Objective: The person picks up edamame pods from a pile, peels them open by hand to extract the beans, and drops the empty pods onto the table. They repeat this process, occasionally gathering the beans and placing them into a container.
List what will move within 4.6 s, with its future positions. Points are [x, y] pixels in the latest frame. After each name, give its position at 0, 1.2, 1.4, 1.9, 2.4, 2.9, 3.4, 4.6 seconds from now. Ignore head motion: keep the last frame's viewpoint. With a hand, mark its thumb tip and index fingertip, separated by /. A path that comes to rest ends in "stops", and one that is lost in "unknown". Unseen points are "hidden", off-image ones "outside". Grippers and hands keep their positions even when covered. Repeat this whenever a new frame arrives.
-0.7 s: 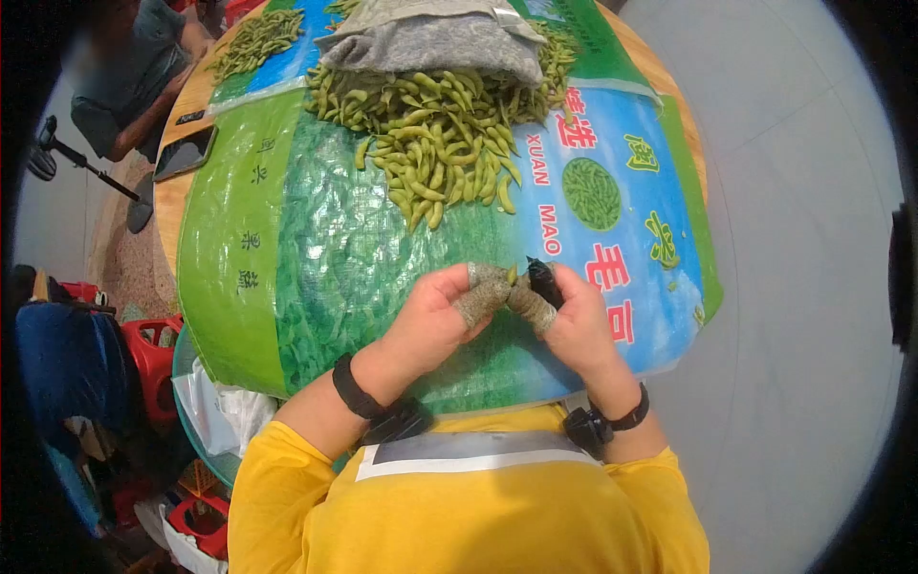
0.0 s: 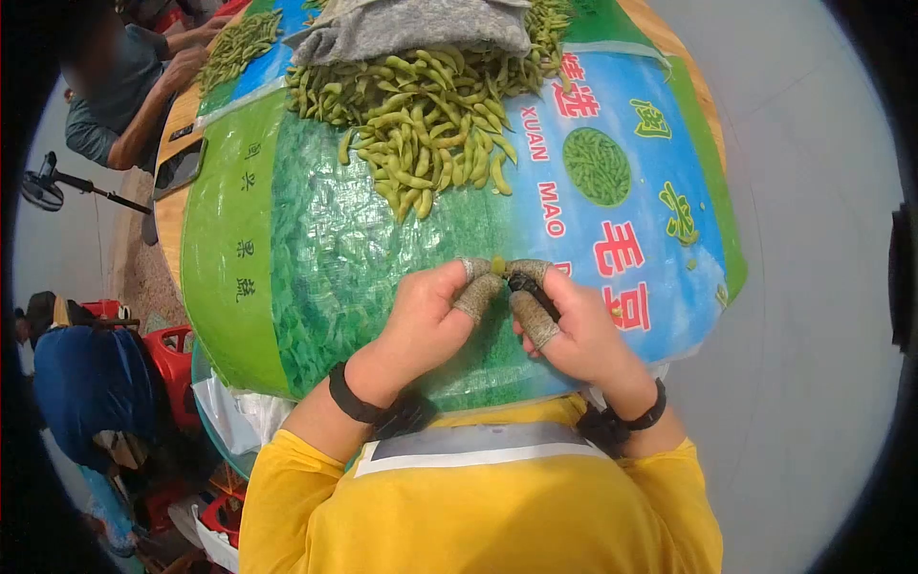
green edamame pod: [498, 267] [489, 289] [488, 285] [496, 268] [491, 262] [523, 249] [489, 264] [481, 325]
black handheld peeling tool: [529, 288] [526, 286] [532, 279] [530, 273] [528, 278] [553, 274] [537, 287] [546, 279]
left hand: [488, 290]/[495, 276] [472, 270]/[489, 288] [470, 264]/[493, 269] [472, 284]/[500, 255] [484, 280]/[497, 261] [454, 252]/[481, 241] [491, 276]/[501, 276] [415, 238]/[449, 261]
right hand: [519, 304]/[513, 279] [513, 296]/[499, 262] [515, 287]/[515, 257] [504, 285]/[502, 289] [497, 289]/[496, 281] [537, 251]/[531, 256] [508, 281]/[521, 264] [525, 297]/[537, 279]

